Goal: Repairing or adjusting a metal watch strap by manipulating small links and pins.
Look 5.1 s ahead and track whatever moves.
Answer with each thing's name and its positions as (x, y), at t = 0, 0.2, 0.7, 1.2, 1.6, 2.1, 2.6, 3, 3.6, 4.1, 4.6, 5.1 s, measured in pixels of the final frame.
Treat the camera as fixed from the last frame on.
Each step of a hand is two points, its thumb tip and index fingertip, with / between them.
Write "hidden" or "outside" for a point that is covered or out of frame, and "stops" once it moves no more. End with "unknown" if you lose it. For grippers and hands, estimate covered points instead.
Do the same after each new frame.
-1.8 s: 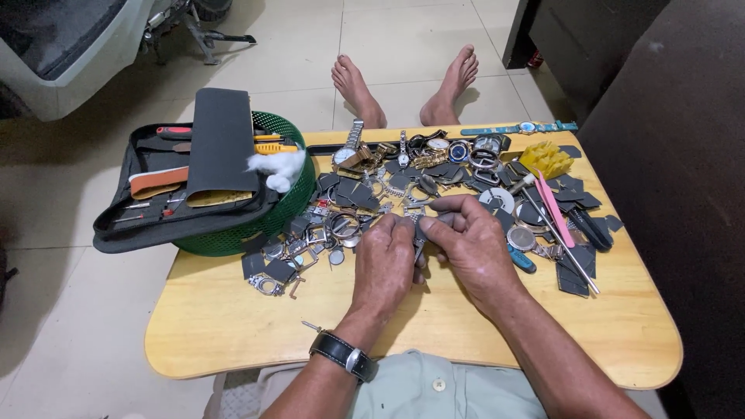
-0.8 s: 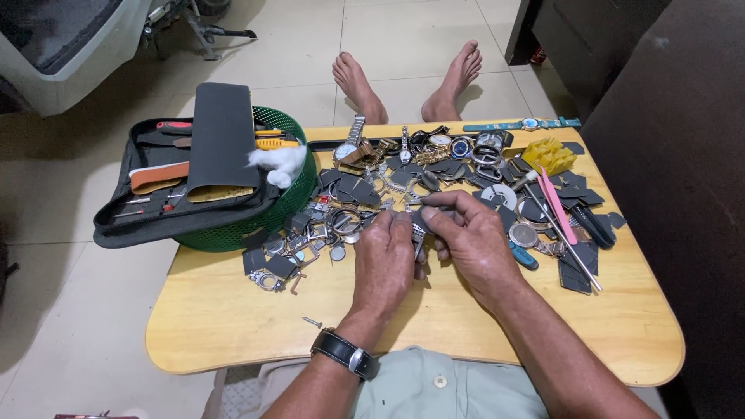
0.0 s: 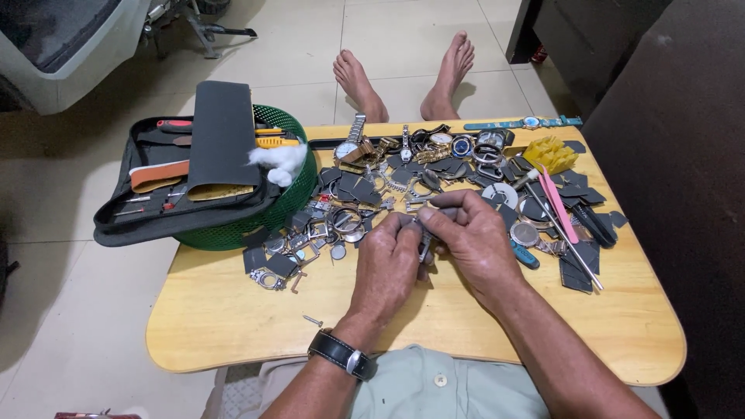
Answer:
small dark sandpaper piece: (425, 225) (429, 210) (424, 221) (474, 211) (510, 204) (460, 210) (426, 219) (430, 219) (432, 214) (433, 212) (435, 210) (432, 218)
left hand: (413, 229)/(429, 238) (415, 231)/(431, 240) (419, 240)/(433, 251) (405, 227)/(417, 232) (409, 228)/(423, 232) (415, 228)/(428, 235) (421, 233)/(433, 217) (423, 242)/(430, 234) (428, 244)/(431, 238) (434, 246)/(436, 241) (431, 240)/(433, 234) (425, 234)/(426, 229)
right hand: (417, 212)/(430, 202) (426, 209)/(440, 202) (413, 214)/(426, 202) (500, 211)/(490, 194) (509, 228)/(511, 213) (454, 205)/(458, 191) (423, 215)/(437, 202) (431, 220)/(436, 207) (438, 213)/(439, 202) (436, 208)/(444, 196) (433, 210)/(444, 194) (429, 213)/(443, 197)

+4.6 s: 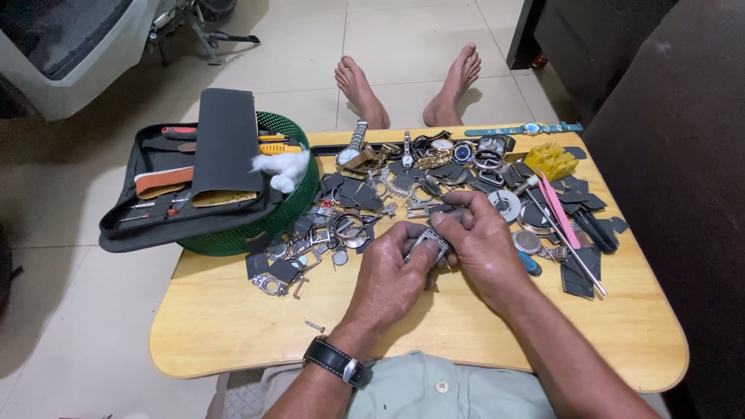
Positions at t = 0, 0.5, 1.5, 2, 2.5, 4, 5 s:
small dark sandpaper piece: (436, 215) (434, 223) (440, 219) (429, 233) (432, 234) (428, 239) (432, 234)
left hand: (433, 245)/(434, 239) (427, 240)/(428, 235) (416, 236)/(428, 243) (415, 236)/(425, 244) (415, 240)/(424, 249) (408, 237)/(424, 246) (409, 237)/(424, 249)
right hand: (434, 215)/(446, 199) (431, 218)/(445, 202) (441, 216)/(450, 207) (426, 226)/(434, 211) (432, 222)/(434, 212) (421, 231)/(433, 206) (431, 224)/(439, 206)

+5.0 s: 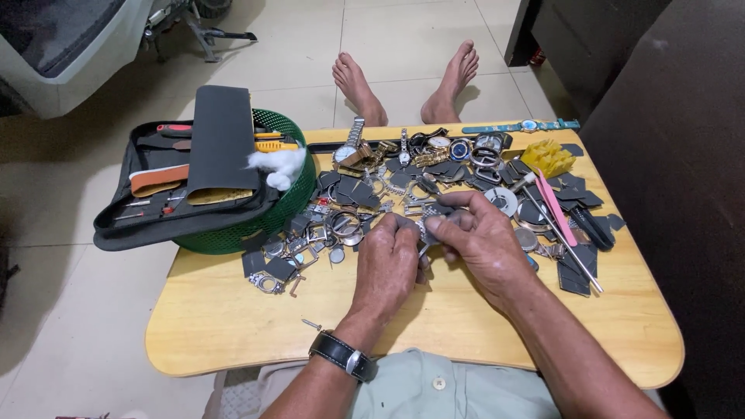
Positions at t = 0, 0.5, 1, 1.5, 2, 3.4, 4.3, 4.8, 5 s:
silver metal link watch: (425, 229) (423, 235) (418, 237) (414, 241) (423, 241) (430, 238) stops
small dark sandpaper piece: (432, 229) (428, 227) (428, 224) (425, 228) (431, 222) (432, 222) (434, 219) stops
left hand: (409, 233)/(423, 244) (419, 229)/(429, 240) (433, 252)/(435, 240) (433, 249)/(434, 242) (438, 255)/(440, 248) stops

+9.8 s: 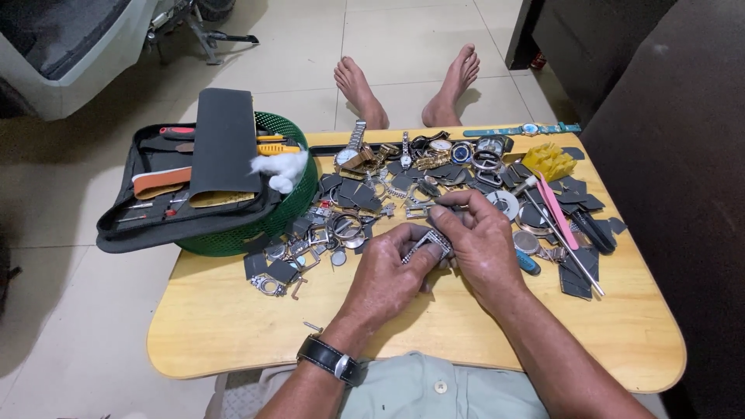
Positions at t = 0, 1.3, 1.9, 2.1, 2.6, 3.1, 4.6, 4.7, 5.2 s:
silver metal link watch: (433, 239) (434, 241) (435, 240) (425, 230) (433, 239) (423, 227) (426, 235) (430, 239) (434, 246)
left hand: (436, 251)/(438, 241) (436, 253)/(439, 243) (440, 254)/(442, 246) (428, 243)/(430, 235) (436, 250)/(438, 239) (412, 232)/(419, 227) (415, 233)/(428, 230) (419, 237)/(432, 232) (425, 253)/(437, 243)

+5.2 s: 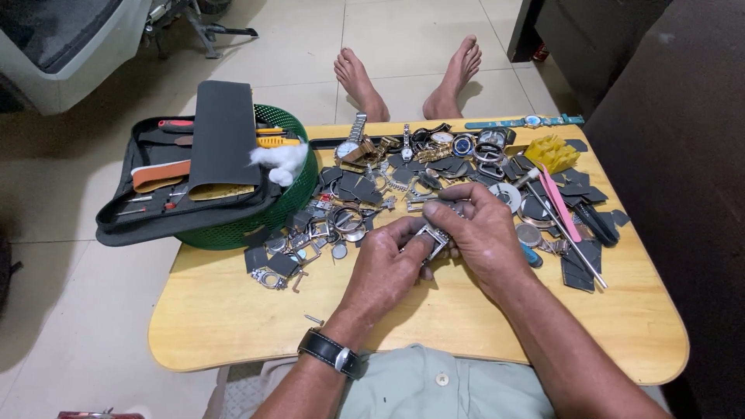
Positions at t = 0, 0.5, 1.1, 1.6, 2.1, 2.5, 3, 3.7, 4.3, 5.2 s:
silver metal link watch: (434, 235) (430, 224) (431, 231) (436, 229) (435, 230) (433, 232) (428, 224) (423, 228) (427, 219) (429, 229)
small dark sandpaper piece: (428, 214) (432, 213) (426, 209) (435, 207) (431, 208) (428, 212) (428, 217) (427, 223) (422, 228) (426, 214)
left hand: (425, 242)/(437, 232) (415, 227)/(418, 218) (417, 230)/(429, 224) (422, 231)/(432, 225) (422, 232)/(432, 220) (424, 231)/(432, 221) (413, 226)/(420, 217) (409, 224)/(419, 219) (407, 223)/(417, 218) (416, 228)/(428, 222)

